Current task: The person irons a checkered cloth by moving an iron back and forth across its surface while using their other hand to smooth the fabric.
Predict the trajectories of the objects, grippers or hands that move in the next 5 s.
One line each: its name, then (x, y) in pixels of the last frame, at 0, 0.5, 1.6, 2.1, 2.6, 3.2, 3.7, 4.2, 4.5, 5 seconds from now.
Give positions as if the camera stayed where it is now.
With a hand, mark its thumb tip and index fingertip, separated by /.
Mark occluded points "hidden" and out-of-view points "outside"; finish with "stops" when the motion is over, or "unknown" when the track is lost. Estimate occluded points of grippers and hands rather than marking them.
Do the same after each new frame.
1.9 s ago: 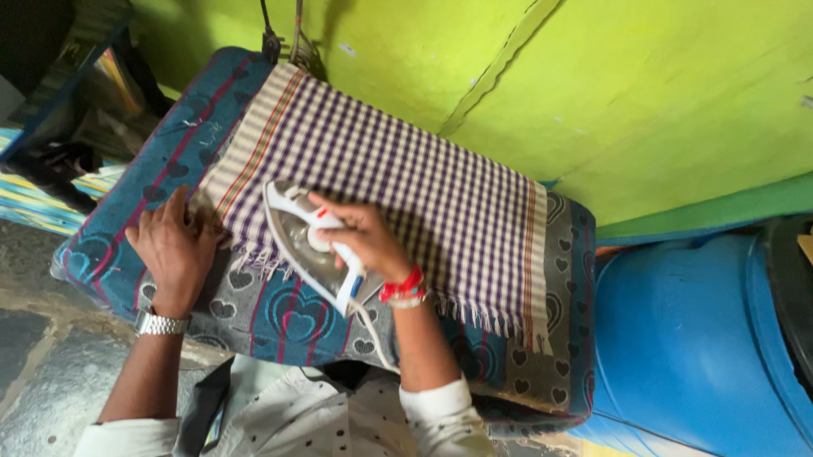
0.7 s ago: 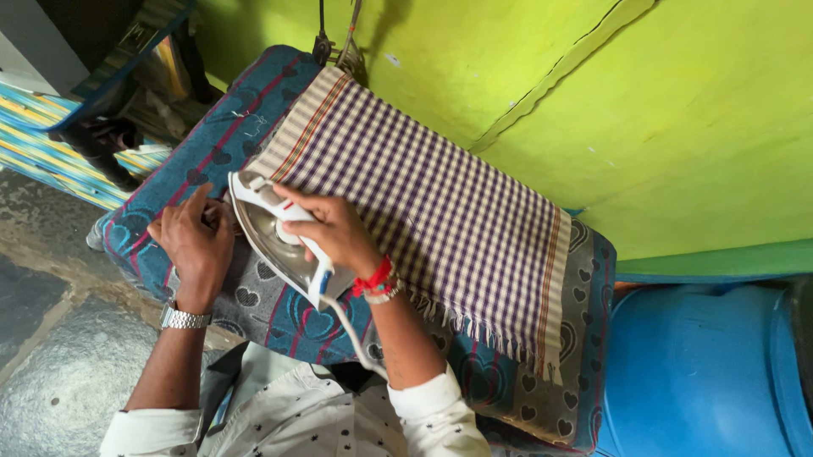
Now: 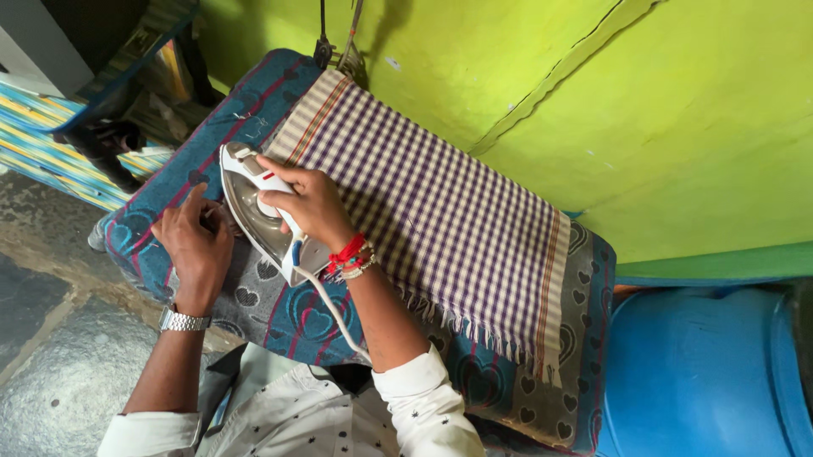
white and grey steam iron: (266, 208) (275, 204) (311, 191) (328, 151) (344, 135) (334, 126) (339, 144) (361, 171) (364, 152) (357, 244)
left hand: (217, 212)/(203, 187) (226, 221)/(209, 176) (261, 187)/(254, 146) (296, 191)/(282, 152) (304, 201)/(288, 163) (301, 204)/(284, 167) (292, 210)/(273, 174) (302, 181)/(308, 161) (319, 165)/(324, 137) (316, 167)/(321, 151)
right hand: (262, 198)/(258, 159) (269, 186)/(272, 152) (315, 172)/(313, 140) (329, 127)/(335, 101) (343, 108)/(349, 84) (332, 96)/(339, 72) (338, 117)/(348, 95) (364, 148)/(372, 122) (367, 125)/(377, 100) (361, 229)/(363, 200)

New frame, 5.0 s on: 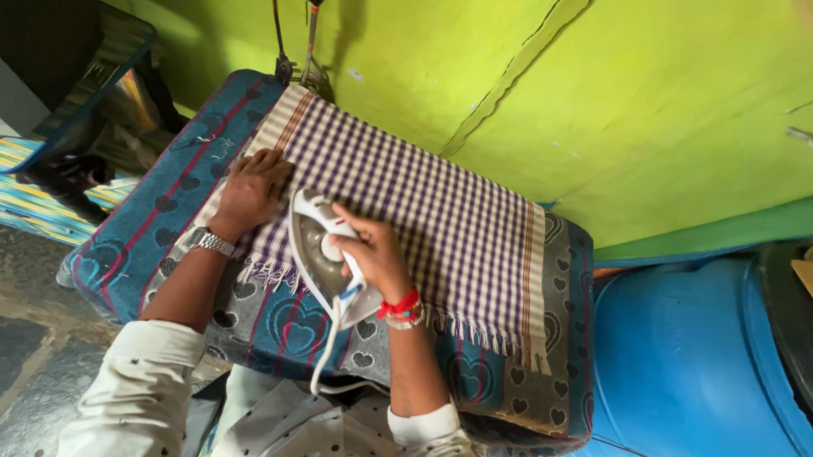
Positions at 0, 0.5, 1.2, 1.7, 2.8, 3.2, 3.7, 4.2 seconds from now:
white and grey steam iron: (330, 254) (389, 245) (418, 257) (427, 213) (462, 288) (471, 271) (487, 266) (502, 314)
left hand: (284, 182)/(288, 166) (291, 196)/(287, 167) (323, 215)/(312, 179) (375, 235)/(371, 203) (382, 252)/(389, 237) (384, 254)/(384, 249) (413, 274)/(421, 247) (448, 288)/(453, 256)
right hand: (333, 239)/(332, 210) (397, 229)/(396, 202) (428, 240)/(427, 214) (433, 196)/(443, 174) (476, 277)/(481, 250) (484, 256)/(489, 230) (500, 253)/(508, 228) (520, 308)/(528, 281)

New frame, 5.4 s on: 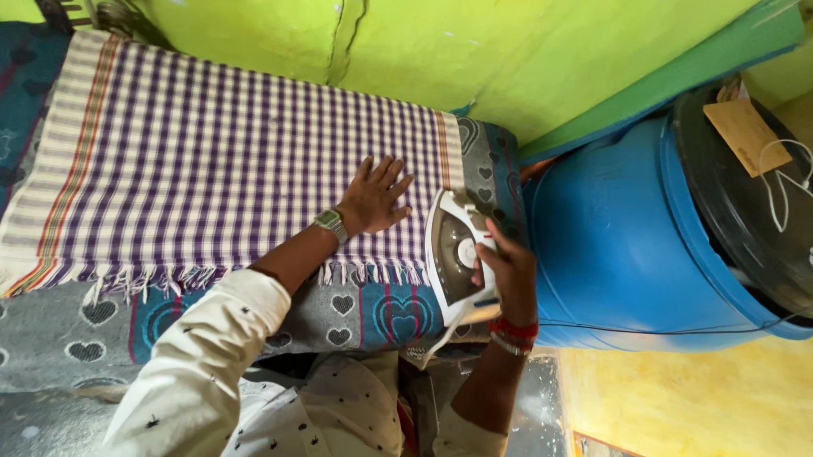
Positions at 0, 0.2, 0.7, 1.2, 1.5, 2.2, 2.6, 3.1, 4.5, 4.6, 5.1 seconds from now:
white and grey steam iron: (464, 255) (477, 245) (479, 271) (473, 219) (436, 186) (445, 154) (455, 183) (465, 185) (489, 257) (486, 259) (427, 251)
left hand: (412, 210)/(412, 175) (423, 195)/(424, 166) (415, 173)/(411, 143) (375, 152)/(368, 123) (370, 155)/(367, 129) (390, 178)/(386, 142) (398, 171)/(387, 135) (420, 176)/(403, 140) (402, 233)/(404, 196) (399, 233)/(400, 197) (341, 183)/(336, 148)
right hand: (479, 247)/(487, 219) (493, 235)/(503, 211) (498, 272)/(501, 242) (492, 205)/(486, 177) (450, 172)/(449, 145) (457, 132)/(463, 112) (469, 163)/(474, 143) (480, 168)/(484, 147) (512, 254)/(504, 225) (509, 257)/(499, 225) (448, 248)/(434, 212)

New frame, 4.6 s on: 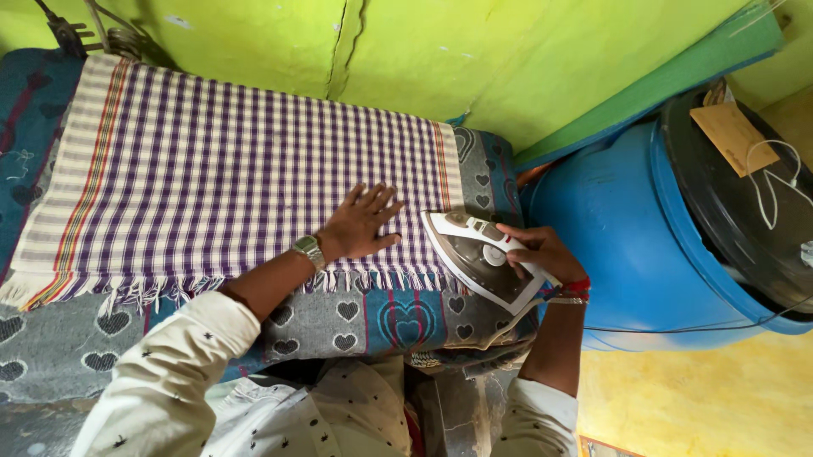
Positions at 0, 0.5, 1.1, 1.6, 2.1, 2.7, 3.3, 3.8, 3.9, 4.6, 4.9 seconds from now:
white and grey steam iron: (488, 259) (430, 253) (374, 177) (349, 196) (339, 152) (310, 147) (279, 138) (241, 128) (236, 133) (172, 152) (130, 126)
left hand: (401, 237)/(401, 202) (343, 190)/(337, 156) (325, 178)/(315, 145) (295, 146)/(284, 115) (289, 144)/(278, 113) (250, 141)/(243, 113) (209, 142)/(191, 109) (163, 143)/(141, 109) (143, 144)/(117, 107) (117, 209)/(74, 170) (113, 225)/(69, 186)
right hand: (511, 256)/(500, 225) (450, 249)/(435, 215) (382, 160)/(386, 128) (354, 177)/(354, 147) (340, 125)/(344, 99) (306, 118)/(309, 93) (274, 111)/(278, 85) (228, 99)/(232, 67) (223, 103)/(225, 73) (159, 125)/(148, 91) (108, 96)/(104, 59)

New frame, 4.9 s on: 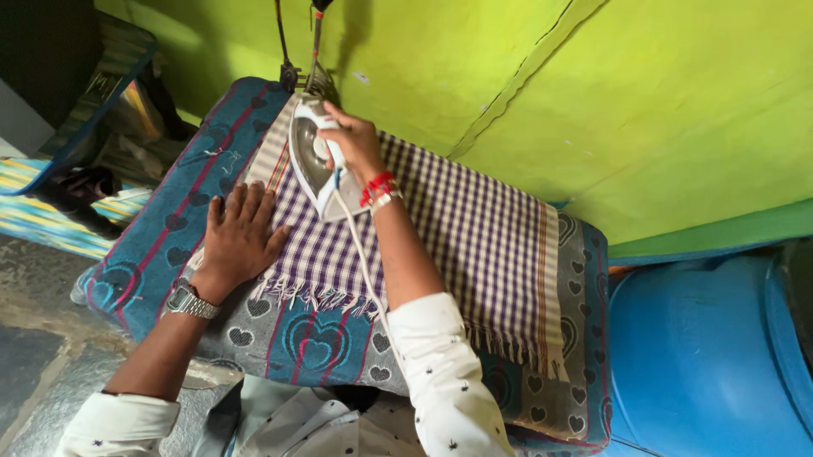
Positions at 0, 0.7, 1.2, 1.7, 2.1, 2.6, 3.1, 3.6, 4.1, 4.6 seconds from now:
white and grey steam iron: (321, 156) (298, 160) (289, 184) (273, 257) (256, 261) (316, 243) (403, 252) (472, 302) (521, 336) (550, 317)
left hand: (285, 228)/(267, 190) (266, 250)/(249, 214) (231, 248)/(229, 228) (207, 252)/(200, 222) (191, 255)/(171, 214) (255, 247)/(244, 217) (345, 245)/(336, 211) (392, 263)/(383, 220) (431, 286)/(430, 245) (490, 286)/(489, 251)
right hand: (320, 133)/(325, 106) (294, 133)/(296, 109) (289, 159)/(290, 130) (272, 244)/(266, 204) (254, 244)/(244, 205) (312, 221)/(315, 186) (405, 233)/(410, 203) (481, 290)/(487, 261) (530, 330)/(535, 299) (559, 307)/(566, 282)

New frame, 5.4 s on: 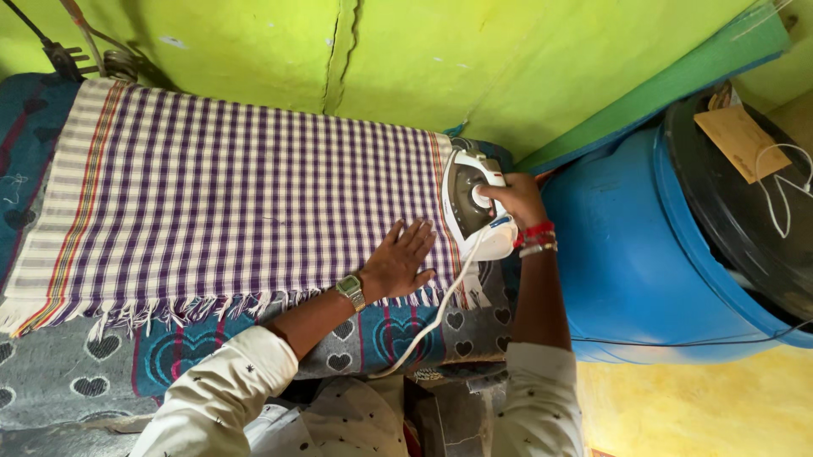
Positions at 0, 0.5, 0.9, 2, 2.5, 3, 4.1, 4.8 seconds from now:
white and grey steam iron: (479, 202) (510, 128) (523, 134) (522, 151) stops
left hand: (434, 272)/(433, 234) (453, 331)/(461, 294) (460, 344)/(467, 341) (280, 200)/(271, 162) (270, 213)/(276, 175) (274, 214)/(276, 173) (274, 204)/(271, 169) (193, 170)/(168, 127)
right hand: (484, 189)/(485, 189) (510, 145)/(528, 150) (517, 161)/(537, 154) (361, 193)/(379, 158) (409, 180)/(443, 162) (342, 194)/(360, 159) (377, 194)/(404, 162) (449, 188)/(464, 171)

